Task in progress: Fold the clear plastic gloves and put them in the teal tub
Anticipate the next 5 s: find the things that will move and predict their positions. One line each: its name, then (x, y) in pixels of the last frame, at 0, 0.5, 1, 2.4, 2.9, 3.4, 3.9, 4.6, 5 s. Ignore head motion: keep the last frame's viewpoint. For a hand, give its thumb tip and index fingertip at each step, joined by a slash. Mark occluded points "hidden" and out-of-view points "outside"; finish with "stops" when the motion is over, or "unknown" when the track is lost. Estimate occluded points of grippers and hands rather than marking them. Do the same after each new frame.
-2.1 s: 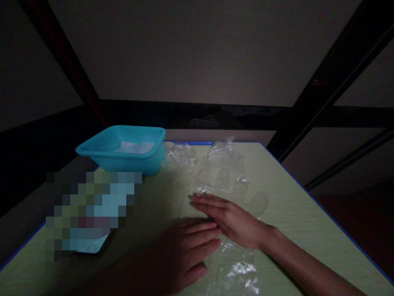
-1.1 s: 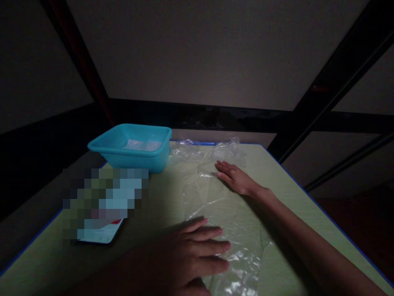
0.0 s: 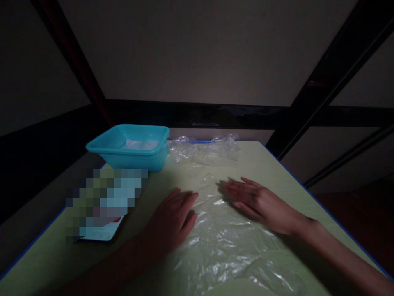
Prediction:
left hand: (194, 212)/(201, 198) (194, 222)/(200, 193) (188, 201)/(188, 184) (185, 200)/(185, 196) (182, 194)/(183, 192) (179, 188)/(181, 190) (182, 191)/(183, 201) (190, 193)/(192, 202) (180, 186)/(180, 198)
right hand: (237, 205)/(223, 194) (223, 215)/(213, 183) (228, 205)/(221, 177) (219, 167)/(221, 166) (222, 163)/(223, 164) (234, 179)/(234, 179) (240, 192)/(244, 199) (228, 221)/(213, 198) (235, 206)/(224, 195)

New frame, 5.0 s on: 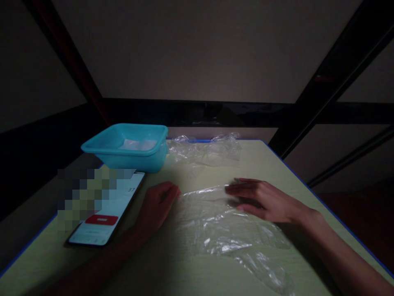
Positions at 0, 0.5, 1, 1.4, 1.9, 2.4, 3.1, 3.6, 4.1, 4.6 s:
clear plastic glove: (219, 220) (213, 202) (210, 192) (211, 194) (210, 193) (212, 192) stops
left hand: (177, 187)/(178, 200) (177, 186)/(177, 198) (179, 188)/(180, 197) (190, 210)/(198, 190) (190, 215)/(195, 192) (197, 235)/(212, 218) (196, 235)/(211, 221) (196, 235)/(210, 222) (195, 236)/(208, 227) (196, 236)/(211, 227)
right hand: (236, 209)/(224, 197) (225, 202)/(217, 184) (223, 193)/(215, 177) (220, 220)/(210, 183) (235, 229)/(224, 208) (264, 246)/(253, 242) (265, 245)/(256, 251) (261, 239)/(255, 244) (246, 202)/(241, 207) (238, 194)/(237, 193)

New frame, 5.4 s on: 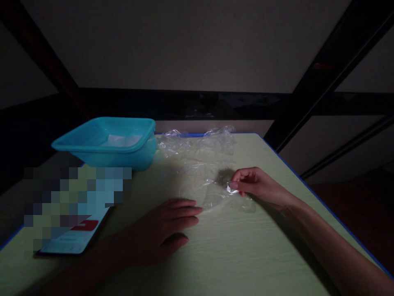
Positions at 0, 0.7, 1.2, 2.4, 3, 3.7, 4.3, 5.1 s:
clear plastic glove: (205, 188) (205, 188) (203, 189) (203, 189) (204, 191) (204, 191) (209, 215) (223, 236)
left hand: (186, 239)/(200, 225) (188, 239)/(204, 219) (186, 236)/(200, 223) (185, 229)/(201, 227) (185, 228)/(199, 228) (171, 201)/(178, 196) outside (189, 258)/(207, 255)
right hand: (227, 189)/(234, 190) (241, 178)/(236, 185) (229, 201)/(229, 196) (213, 211)/(210, 214) (224, 190)/(228, 189) (228, 178)/(229, 173) (234, 177)/(226, 171) (232, 182)/(218, 173)

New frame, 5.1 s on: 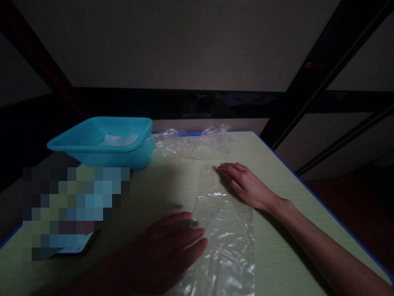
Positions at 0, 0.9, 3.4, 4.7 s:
clear plastic glove: (222, 230) (212, 222) (205, 217) (209, 216)
left hand: (189, 251)/(206, 248) (183, 214)/(191, 198) (175, 218)/(191, 218) (189, 232)/(195, 227)
right hand: (229, 178)/(215, 170) (234, 173)/(222, 166) unknown

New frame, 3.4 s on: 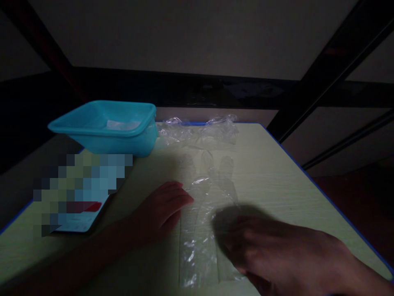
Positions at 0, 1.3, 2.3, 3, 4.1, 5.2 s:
clear plastic glove: (208, 206) (213, 204) (211, 200) (211, 192) (209, 175) (209, 174)
left hand: (178, 205)/(194, 206) (193, 218)/(199, 214) (193, 215)/(198, 209) (184, 198)/(189, 203) (188, 187)/(182, 170) (194, 193)/(195, 172)

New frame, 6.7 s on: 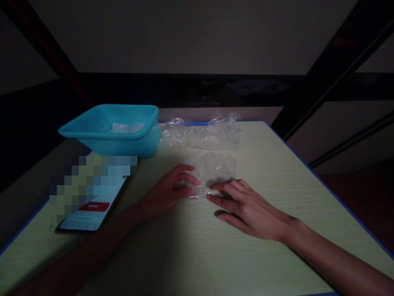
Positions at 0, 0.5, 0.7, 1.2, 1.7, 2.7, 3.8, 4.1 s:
clear plastic glove: (211, 174) (210, 175) (210, 175) (209, 175) (210, 175) (210, 176) (213, 176) (219, 184)
left hand: (197, 190)/(195, 173) (185, 188)/(187, 173) (184, 191)/(192, 190) (187, 204)/(194, 205) (186, 206)/(192, 207) (191, 207)/(200, 196) (187, 191)/(193, 193) (183, 194)/(192, 194)
right hand: (217, 218)/(206, 199) (217, 216)/(206, 198) (217, 217)/(206, 199) (222, 215)/(211, 199) (245, 205)/(236, 199) (241, 198)/(229, 194) (244, 187)/(236, 188) (256, 190)/(250, 189)

